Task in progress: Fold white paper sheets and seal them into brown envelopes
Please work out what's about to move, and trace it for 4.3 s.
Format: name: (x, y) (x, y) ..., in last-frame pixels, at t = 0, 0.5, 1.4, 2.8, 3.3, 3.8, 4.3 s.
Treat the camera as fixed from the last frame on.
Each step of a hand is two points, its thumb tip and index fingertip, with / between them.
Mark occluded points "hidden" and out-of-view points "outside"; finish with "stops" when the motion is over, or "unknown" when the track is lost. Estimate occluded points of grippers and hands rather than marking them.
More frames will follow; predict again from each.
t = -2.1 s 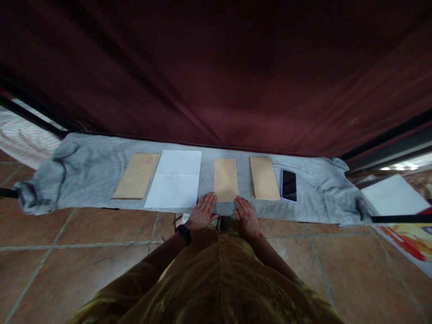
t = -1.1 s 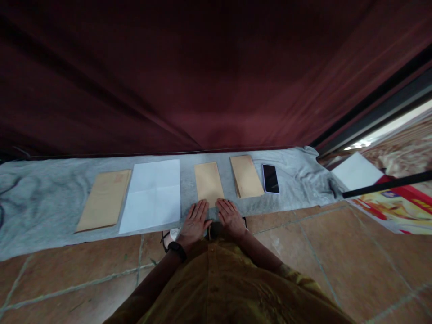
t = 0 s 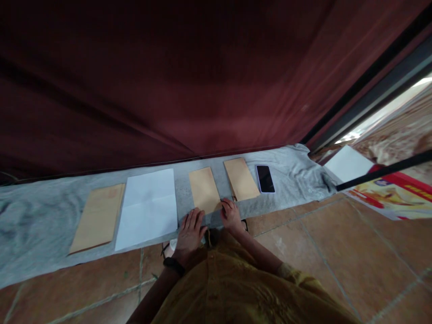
brown envelope: (205, 190) (204, 187) (214, 189) (210, 194) (210, 193) (218, 185) (234, 178)
left hand: (205, 226)/(203, 213) (207, 224)/(203, 210) (206, 208)/(208, 207) (204, 214)/(203, 215) (206, 214)/(203, 216) (218, 210)/(215, 211) (235, 201)/(231, 203)
right hand: (223, 211)/(219, 204) (218, 201)/(217, 202) (213, 217)/(206, 213) (226, 215)/(219, 204) (226, 210)/(225, 202) (233, 203)/(234, 198) (250, 196)/(249, 191)

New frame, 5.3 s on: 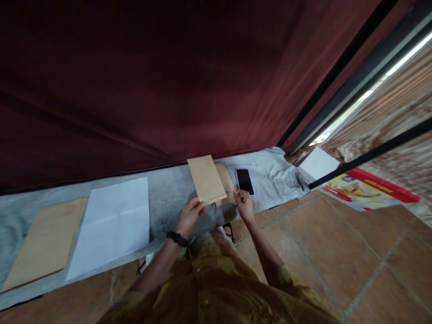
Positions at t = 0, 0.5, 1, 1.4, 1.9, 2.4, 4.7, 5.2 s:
brown envelope: (207, 179) (186, 192) (184, 193) (185, 193) (183, 194) (183, 195) (219, 183) (218, 182)
stack of brown envelopes: (225, 183) (219, 184) (217, 183) (216, 183) (221, 194) stops
left hand: (207, 202)/(204, 206) (188, 214)/(184, 217) (187, 215)/(185, 217) (186, 217)/(184, 217) (185, 216)/(182, 217) (186, 216)/(182, 217) (215, 201)/(213, 196) (215, 203)/(213, 197)
right hand: (237, 194)/(234, 191) (232, 197)/(233, 188) (230, 199)/(231, 190) (230, 198)/(232, 190) (214, 203)/(213, 193) (213, 206)/(212, 195) unknown

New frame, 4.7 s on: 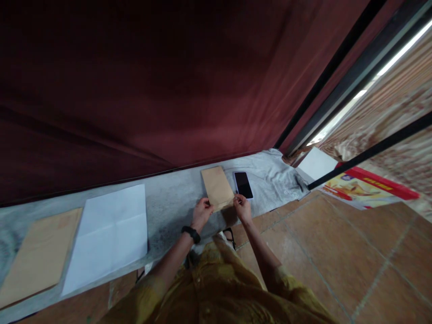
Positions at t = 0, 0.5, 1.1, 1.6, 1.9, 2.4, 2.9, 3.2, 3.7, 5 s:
brown envelope: (217, 187) (217, 187) (216, 184) (223, 167) (221, 162) (217, 182) (217, 188) stops
left hand: (214, 207)/(212, 201) (214, 208)/(212, 202) (215, 201)/(213, 197) (223, 183)/(219, 177) (217, 186)/(215, 188) (221, 203)/(218, 202) (215, 208)/(213, 201) (214, 208)/(212, 199) (214, 209)/(215, 202) (129, 264)/(105, 256)

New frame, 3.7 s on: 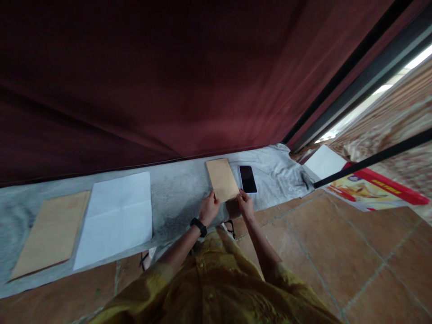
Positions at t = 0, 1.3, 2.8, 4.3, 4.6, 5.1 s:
white paper sheet: (117, 216) (117, 216) (174, 207) (184, 207) (186, 209) (181, 216)
left hand: (218, 201)/(219, 194) (134, 246)/(112, 237) (97, 246)/(70, 245) (183, 247)/(183, 224) (171, 246)/(180, 225) (159, 237)/(170, 221)
right hand: (238, 195)/(237, 191) (163, 226)/(157, 222) (201, 220)/(200, 219) (211, 224)/(211, 219) (212, 227)/(214, 228) (211, 232)/(214, 232)

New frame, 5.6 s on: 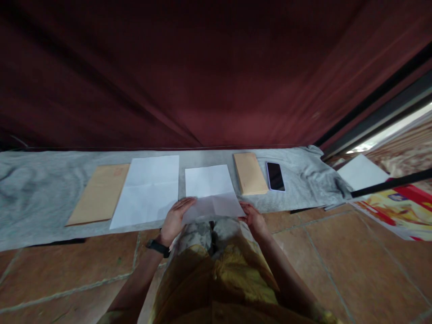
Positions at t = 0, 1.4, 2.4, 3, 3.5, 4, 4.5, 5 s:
white paper sheet: (211, 194) (208, 176) (210, 205) (209, 203) (207, 202) (207, 189) stops
left hand: (191, 213)/(197, 202) (185, 190)/(184, 190) (193, 201)/(188, 193) (192, 204)/(190, 199) (188, 204)/(186, 198) (183, 204)/(182, 193) (189, 201)/(183, 193) (191, 197)/(185, 191)
right hand: (244, 206)/(239, 204) (233, 188)/(233, 188) (227, 199)/(228, 193) (229, 202)/(228, 194) (234, 204)/(230, 194) (230, 198)/(231, 201) (230, 196)/(231, 196) (231, 196)/(232, 189)

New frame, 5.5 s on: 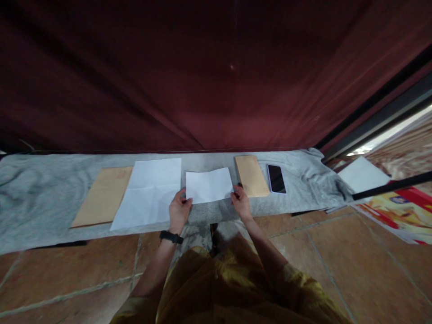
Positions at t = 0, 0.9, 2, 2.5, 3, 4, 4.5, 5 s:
left hand: (192, 199)/(187, 191) (205, 194)/(205, 182) (196, 201)/(193, 190) (201, 199)/(203, 185) (198, 195)/(192, 183) (183, 199)/(175, 189) (187, 200)/(184, 190) (193, 197)/(183, 185)
right hand: (231, 194)/(231, 187) (208, 193)/(204, 185) (221, 196)/(222, 186) (218, 194)/(215, 184) (211, 194)/(210, 185) (206, 202)/(202, 192) (222, 198)/(222, 189) (208, 206)/(208, 191)

